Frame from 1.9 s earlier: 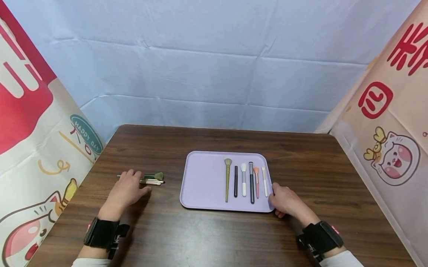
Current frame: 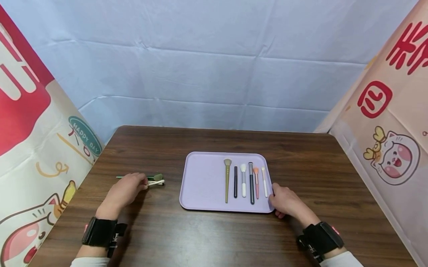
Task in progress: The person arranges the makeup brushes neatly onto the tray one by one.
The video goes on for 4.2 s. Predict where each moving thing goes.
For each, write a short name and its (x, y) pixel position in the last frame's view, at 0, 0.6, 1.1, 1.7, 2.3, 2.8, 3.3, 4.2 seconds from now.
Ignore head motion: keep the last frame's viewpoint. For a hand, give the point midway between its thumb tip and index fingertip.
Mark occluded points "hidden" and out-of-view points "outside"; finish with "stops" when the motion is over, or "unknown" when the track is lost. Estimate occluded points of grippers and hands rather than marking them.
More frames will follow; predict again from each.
slim olive brush with white bristles: (146, 185) (152, 183) (157, 181) (165, 179) (174, 180) (183, 179) (193, 178) (206, 178)
left hand: (152, 187) (156, 186) (162, 183) (170, 180) (181, 178) (190, 176) (198, 175) (211, 175)

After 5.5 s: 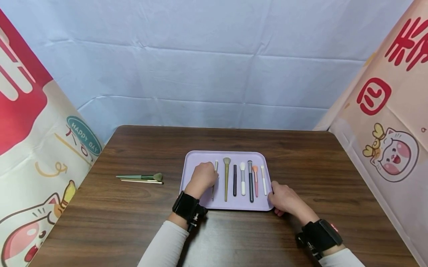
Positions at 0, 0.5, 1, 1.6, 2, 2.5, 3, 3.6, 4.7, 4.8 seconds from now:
left hand: (220, 176) (221, 178) (222, 178) (222, 176) (218, 171) (213, 171) (203, 172) (186, 176) (157, 183) (156, 183)

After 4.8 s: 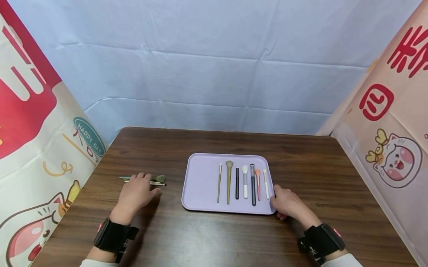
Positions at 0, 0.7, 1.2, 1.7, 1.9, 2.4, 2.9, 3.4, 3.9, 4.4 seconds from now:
thin pale pink brush with dark tip: (146, 183) (146, 183) (145, 184) (146, 188) (146, 189) (150, 186) (153, 180) (155, 179) (160, 183) (167, 182)
left hand: (160, 184) (152, 188) (150, 186) (150, 187) (150, 189) (154, 186) (159, 180) (160, 180) (166, 181) (173, 179)

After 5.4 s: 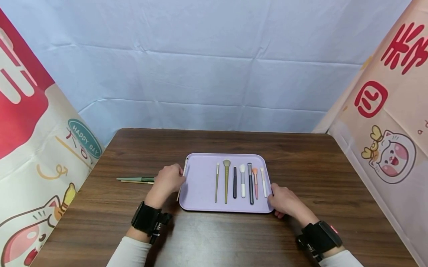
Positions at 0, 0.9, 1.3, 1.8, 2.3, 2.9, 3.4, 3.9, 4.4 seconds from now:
thin pale pink brush with dark tip: (182, 180) (198, 181) (203, 181) (206, 181) stops
left hand: (187, 177) (201, 181) (205, 181) (208, 180) (210, 180) (210, 182) (211, 182) (211, 176) (207, 173)

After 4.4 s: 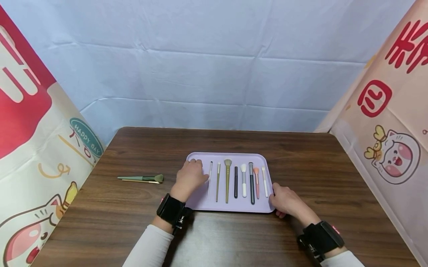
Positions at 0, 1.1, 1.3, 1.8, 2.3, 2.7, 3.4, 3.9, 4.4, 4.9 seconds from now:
small olive brush with pointed tip: (140, 181) (140, 181) (140, 181) (140, 181) (140, 181) (140, 181) (141, 183) (143, 186) (144, 186) (149, 182)
left hand: (208, 172) (174, 175) (169, 176) (156, 180) (150, 185) (150, 185) (151, 186) (151, 187) (152, 186) (156, 183)

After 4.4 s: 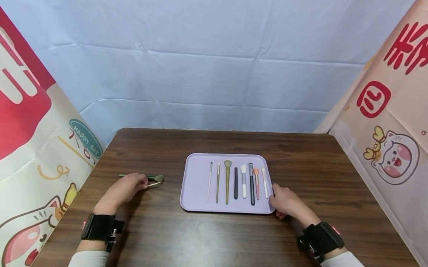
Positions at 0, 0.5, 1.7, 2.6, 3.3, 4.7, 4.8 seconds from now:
small olive brush with pointed tip: (144, 188) (150, 183) (166, 185) (181, 183) (189, 180) (202, 181) (203, 181)
left hand: (152, 187) (156, 184) (174, 180) (187, 178) (193, 177) (206, 178) (206, 178)

